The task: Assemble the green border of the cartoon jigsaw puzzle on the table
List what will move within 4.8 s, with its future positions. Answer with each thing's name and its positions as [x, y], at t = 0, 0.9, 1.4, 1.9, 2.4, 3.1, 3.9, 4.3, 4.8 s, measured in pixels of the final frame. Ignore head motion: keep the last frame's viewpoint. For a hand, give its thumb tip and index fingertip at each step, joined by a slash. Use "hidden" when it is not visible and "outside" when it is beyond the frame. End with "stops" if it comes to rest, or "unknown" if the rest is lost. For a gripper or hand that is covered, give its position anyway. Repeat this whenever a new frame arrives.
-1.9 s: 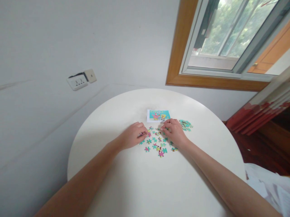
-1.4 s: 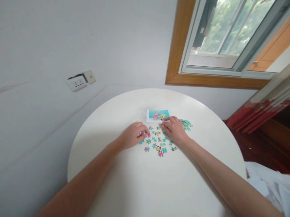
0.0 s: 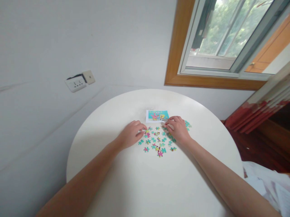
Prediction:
right hand: [166, 125]/[165, 126] [168, 125]/[166, 125] [169, 126]/[167, 126] [168, 127]/[165, 127] [168, 127]/[165, 127] [171, 132]/[167, 131] [166, 133]/[165, 134] [170, 130]/[166, 130] [177, 141]/[172, 134]

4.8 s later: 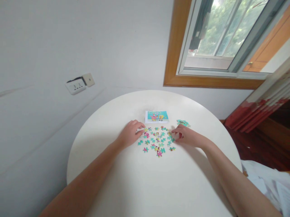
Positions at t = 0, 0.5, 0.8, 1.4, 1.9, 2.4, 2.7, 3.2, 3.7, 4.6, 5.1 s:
green and yellow puzzle piece: [169, 133] [169, 133] [168, 134] [179, 122] [184, 123] hidden hidden hidden hidden hidden hidden
right hand: [176, 141]/[171, 135] [173, 136]/[170, 133] [171, 134]/[168, 133] [180, 124]/[179, 124] [186, 122]/[185, 122] [182, 123]/[180, 123] [177, 139]/[171, 137] [177, 138]/[173, 139] [183, 141]/[178, 142] [179, 141]/[176, 143] [167, 153]/[164, 152]

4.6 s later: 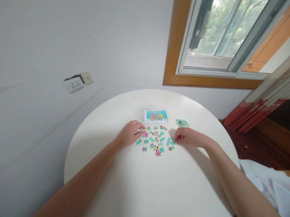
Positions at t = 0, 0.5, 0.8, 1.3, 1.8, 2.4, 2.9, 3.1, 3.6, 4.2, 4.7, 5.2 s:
teal puzzle piece: [162, 149] [162, 150] [164, 151] [165, 150] [165, 149] [164, 149] [165, 142] [172, 130] [184, 123] [185, 124] hidden hidden
right hand: [178, 141]/[175, 143] [166, 153]/[163, 151] [167, 154]/[165, 151] [167, 154]/[164, 151] [168, 151]/[165, 149] [168, 151]/[165, 150] [170, 143]/[167, 143] [177, 132]/[174, 130] [187, 126]/[185, 123] [189, 127]/[185, 123] [189, 125]/[185, 121] [166, 145]/[161, 144]

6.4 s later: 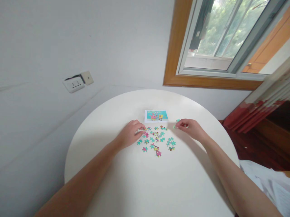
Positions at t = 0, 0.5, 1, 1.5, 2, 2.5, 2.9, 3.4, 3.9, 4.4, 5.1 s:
light green puzzle piece: [175, 127] [183, 122] hidden hidden hidden hidden hidden hidden hidden hidden hidden
yellow patterned puzzle piece: [157, 139] [157, 139] [157, 139] [157, 139] [157, 139] [157, 139] [157, 140] [158, 142] [171, 126] [183, 120] hidden
right hand: [177, 127]/[176, 129] [185, 120]/[184, 122] [180, 123]/[178, 124] [170, 148]/[165, 148] [174, 149]/[172, 143] [171, 140]/[166, 139] [159, 142]/[156, 139] [159, 145]/[157, 141] [174, 126]/[172, 128] [185, 120]/[185, 121] [170, 135]/[165, 135]

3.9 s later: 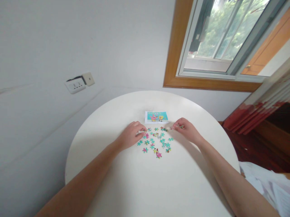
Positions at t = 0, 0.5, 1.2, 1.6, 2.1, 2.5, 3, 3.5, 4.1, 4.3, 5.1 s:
yellow patterned puzzle piece: [171, 127] [183, 121] hidden hidden hidden hidden hidden hidden hidden hidden hidden
left hand: [144, 133]/[146, 132] [144, 133]/[146, 132] [144, 132]/[146, 132] [144, 133]/[146, 133] [141, 141]/[145, 139] [137, 136]/[142, 136] [136, 134]/[142, 135] [136, 134]/[143, 134] [136, 133]/[143, 134] [136, 133]/[143, 134] [143, 137]/[153, 136]
right hand: [174, 127]/[173, 129] [185, 122]/[185, 123] [171, 136]/[165, 136] [168, 139]/[162, 138] [163, 142]/[157, 143] [160, 145]/[153, 145] [160, 145]/[153, 147] [164, 140]/[157, 139] [169, 136]/[161, 133] [166, 138]/[158, 132] [164, 142]/[155, 137]

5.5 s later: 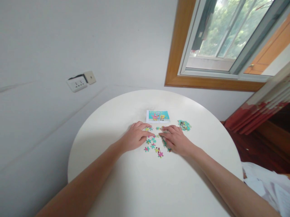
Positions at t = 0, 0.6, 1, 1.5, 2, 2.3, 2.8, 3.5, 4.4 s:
left hand: [145, 136]/[155, 136] [138, 130]/[146, 131] [140, 133]/[146, 134] [141, 134]/[148, 135] [141, 133]/[148, 135] [141, 133]/[147, 134] [140, 132]/[147, 134] [140, 133]/[147, 134] [138, 128]/[143, 126]
right hand: [166, 140]/[159, 135] [173, 134]/[166, 132] [173, 135]/[167, 135] [173, 135]/[167, 133] [168, 136]/[164, 134] [170, 135]/[165, 133] [177, 135]/[172, 137] [176, 138]/[172, 140] [176, 138]/[173, 140]

